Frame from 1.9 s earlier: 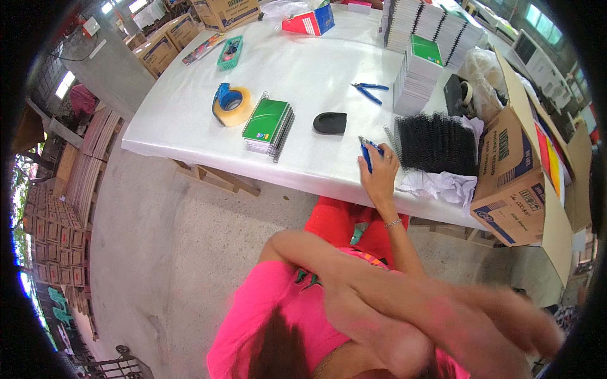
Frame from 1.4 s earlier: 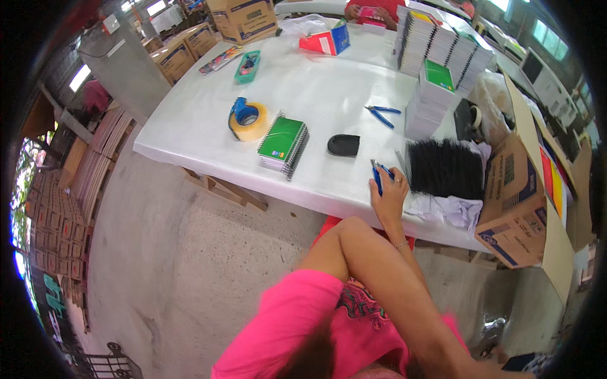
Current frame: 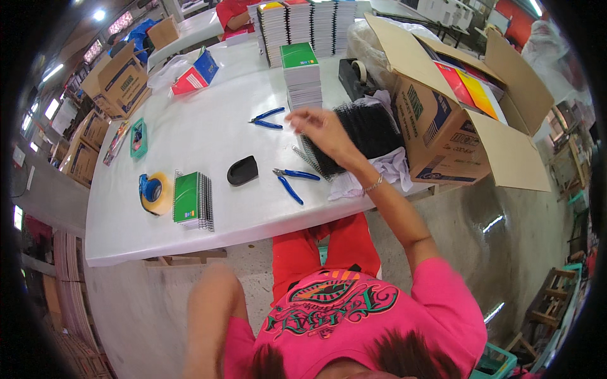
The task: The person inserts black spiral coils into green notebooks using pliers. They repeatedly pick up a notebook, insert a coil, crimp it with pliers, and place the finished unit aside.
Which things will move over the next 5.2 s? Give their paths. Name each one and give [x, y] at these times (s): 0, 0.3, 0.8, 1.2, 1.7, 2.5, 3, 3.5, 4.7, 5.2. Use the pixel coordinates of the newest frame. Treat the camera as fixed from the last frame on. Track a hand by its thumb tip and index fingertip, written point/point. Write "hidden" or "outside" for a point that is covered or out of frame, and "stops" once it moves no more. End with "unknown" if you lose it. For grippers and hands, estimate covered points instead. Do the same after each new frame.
green pocket notebook: [298, 55] [298, 55] [297, 53] [302, 63] [257, 179] [258, 195] stops
right hand: [294, 121]/[288, 121] [322, 52]/[326, 55] [299, 54]/[305, 58] [300, 79]/[305, 64] [354, 114]/[361, 111] [358, 118]/[368, 119] [361, 141]/[369, 139] [383, 120]/[382, 122] [286, 182]/[286, 174] [284, 183]/[282, 174]

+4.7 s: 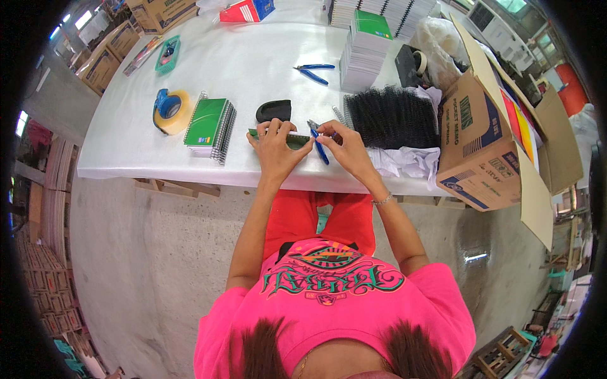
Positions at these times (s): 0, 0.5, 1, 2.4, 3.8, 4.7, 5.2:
black rounded pad: [274, 111] [274, 111] [274, 111] [274, 111] [319, 126] [317, 127] [316, 141]
black spiral coil: [322, 138] [320, 137] [312, 137] [307, 141] [333, 151] [329, 161] [321, 166]
left hand: [310, 141]/[292, 132] [312, 143]/[294, 133] [310, 140]/[293, 129] [289, 136]/[267, 120] [285, 146]/[267, 134] [287, 152]/[266, 137] [286, 154]/[267, 138]
right hand: [319, 139]/[321, 131] [317, 139]/[318, 130] [315, 133]/[318, 131] [302, 140]/[304, 139] [330, 148]/[324, 126] [321, 139]/[330, 137] [329, 152]/[322, 147]

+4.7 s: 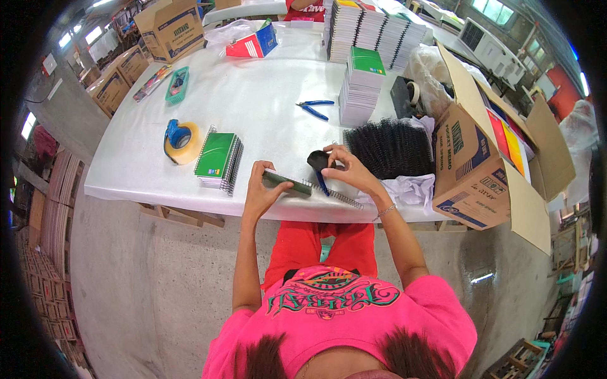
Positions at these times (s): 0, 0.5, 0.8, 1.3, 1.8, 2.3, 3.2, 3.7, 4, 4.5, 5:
blue-handled pliers: [322, 184] [322, 184] [322, 184] [322, 184] [322, 184] [322, 184] [322, 184] [318, 169] [319, 173] [331, 173] [311, 191]
black rounded pad: [319, 161] [317, 174] [315, 176] [308, 170] [306, 164] [300, 165] [294, 148] [307, 140] stops
green pocket notebook: [286, 183] [287, 184] [286, 184] [290, 182] [291, 176] [290, 178] [292, 178] [287, 172] [289, 171] [298, 170] [287, 170]
black spiral coil: [331, 192] [323, 197] [321, 191] [323, 183] [317, 176] [306, 180] [297, 172] [293, 162] [293, 160] [299, 161] [287, 160]
left hand: [291, 185]/[272, 170] [291, 186]/[273, 171] [291, 185]/[269, 162] [288, 183]/[270, 158] [277, 168]/[275, 159] [278, 168]/[276, 157] [280, 170]/[278, 150] [272, 171]/[267, 161] [270, 170]/[266, 164] [274, 172]/[271, 165] [272, 172]/[267, 162]
right hand: [323, 172]/[331, 170] [330, 184]/[324, 179] [332, 188]/[326, 182] [319, 173]/[319, 171] [315, 165]/[311, 165] [311, 167]/[308, 167] [292, 159]/[300, 151] [315, 180]/[335, 155] [320, 181]/[328, 158] [349, 165]/[328, 166] [329, 180]/[309, 175]

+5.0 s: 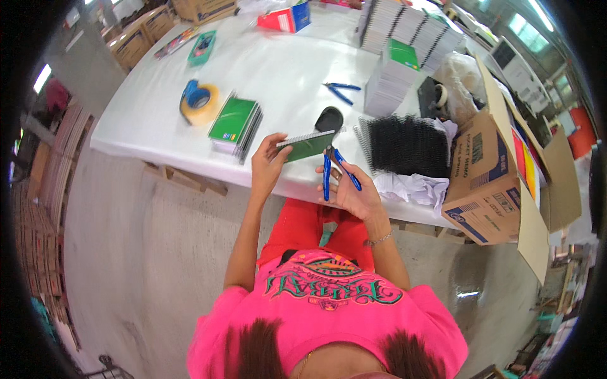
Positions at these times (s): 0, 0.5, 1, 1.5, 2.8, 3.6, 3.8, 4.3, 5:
blue-handled pliers: [335, 170] [297, 170] [298, 176] [327, 153] [326, 155] [324, 154] [326, 150] [338, 145] [338, 145]
green pocket notebook: [305, 147] [308, 149] [307, 148] [256, 112] [237, 126] [240, 116] stops
green pocket notebook: [403, 54] [403, 54] [403, 54] [403, 54] [403, 54] [403, 54] [403, 54] [402, 55] [395, 65]
black spiral coil: [306, 137] [312, 138] [307, 138] [260, 87] [227, 113] stops
left hand: [289, 146]/[285, 136] [289, 148]/[292, 138] [286, 153]/[290, 141] [235, 109]/[235, 94] [256, 99]/[264, 105] [261, 129]/[244, 90] [265, 124]/[248, 82] [334, 166]/[339, 150] [346, 104]/[334, 75]
right hand: [347, 164]/[327, 156] [301, 181]/[307, 150] [297, 182]/[299, 167] [324, 163]/[335, 146] [325, 164]/[335, 145] [322, 164]/[333, 145] [324, 162]/[336, 144] [412, 55]/[417, 62] [392, 79]/[401, 70]

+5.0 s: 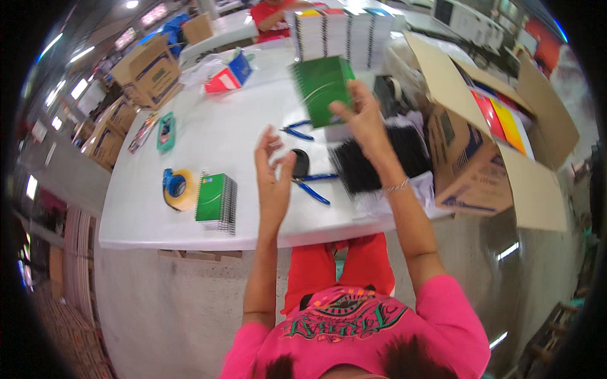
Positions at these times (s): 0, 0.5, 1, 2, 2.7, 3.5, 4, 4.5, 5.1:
green pocket notebook: [324, 91] [281, 199] [277, 214] [277, 210] [278, 208] [276, 207] [276, 209] [278, 204] [279, 204]
black spiral coil: hidden hidden hidden hidden hidden [342, 213] [315, 203] [313, 199] [307, 194]
left hand: [293, 153]/[273, 129] [266, 205]/[268, 192] [287, 217]/[275, 206] [299, 203]/[280, 204] [301, 201]/[280, 202] [301, 204]/[287, 198] [300, 206]/[288, 200] [305, 203]/[293, 197] [287, 200]/[280, 187]
right hand: [330, 105]/[336, 90] [393, 144]/[402, 138] [385, 149]/[395, 141] [401, 163]/[405, 159] [413, 157]/[417, 155] [319, 196]/[318, 187] [305, 202]/[305, 193] [308, 195]/[308, 191] [303, 189]/[305, 188]

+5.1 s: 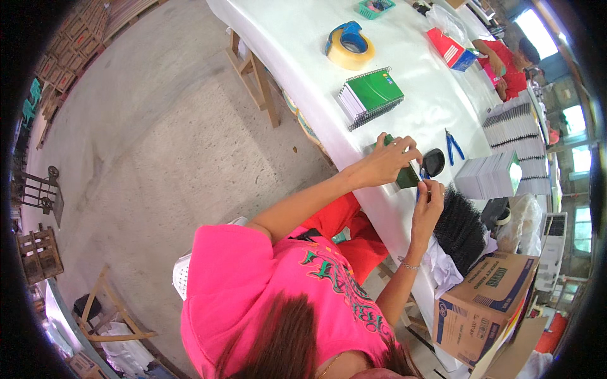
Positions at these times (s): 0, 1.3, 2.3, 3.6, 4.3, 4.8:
black rounded pad: [433, 162] [446, 176] [433, 178] [439, 163] [421, 155] [422, 159]
black spiral coil: [420, 188] [415, 201] [407, 195] [406, 179] [415, 163] [410, 163]
left hand: [405, 169]/[416, 158] [398, 173]/[401, 135] [396, 177]/[404, 124] [398, 174]/[406, 130] [395, 162]/[405, 140] [395, 151]/[401, 140]
right hand: [425, 182]/[424, 183] [458, 191]/[445, 169] [419, 189]/[421, 182] [429, 167]/[436, 163] [420, 160]/[423, 158] [431, 166]/[421, 163]

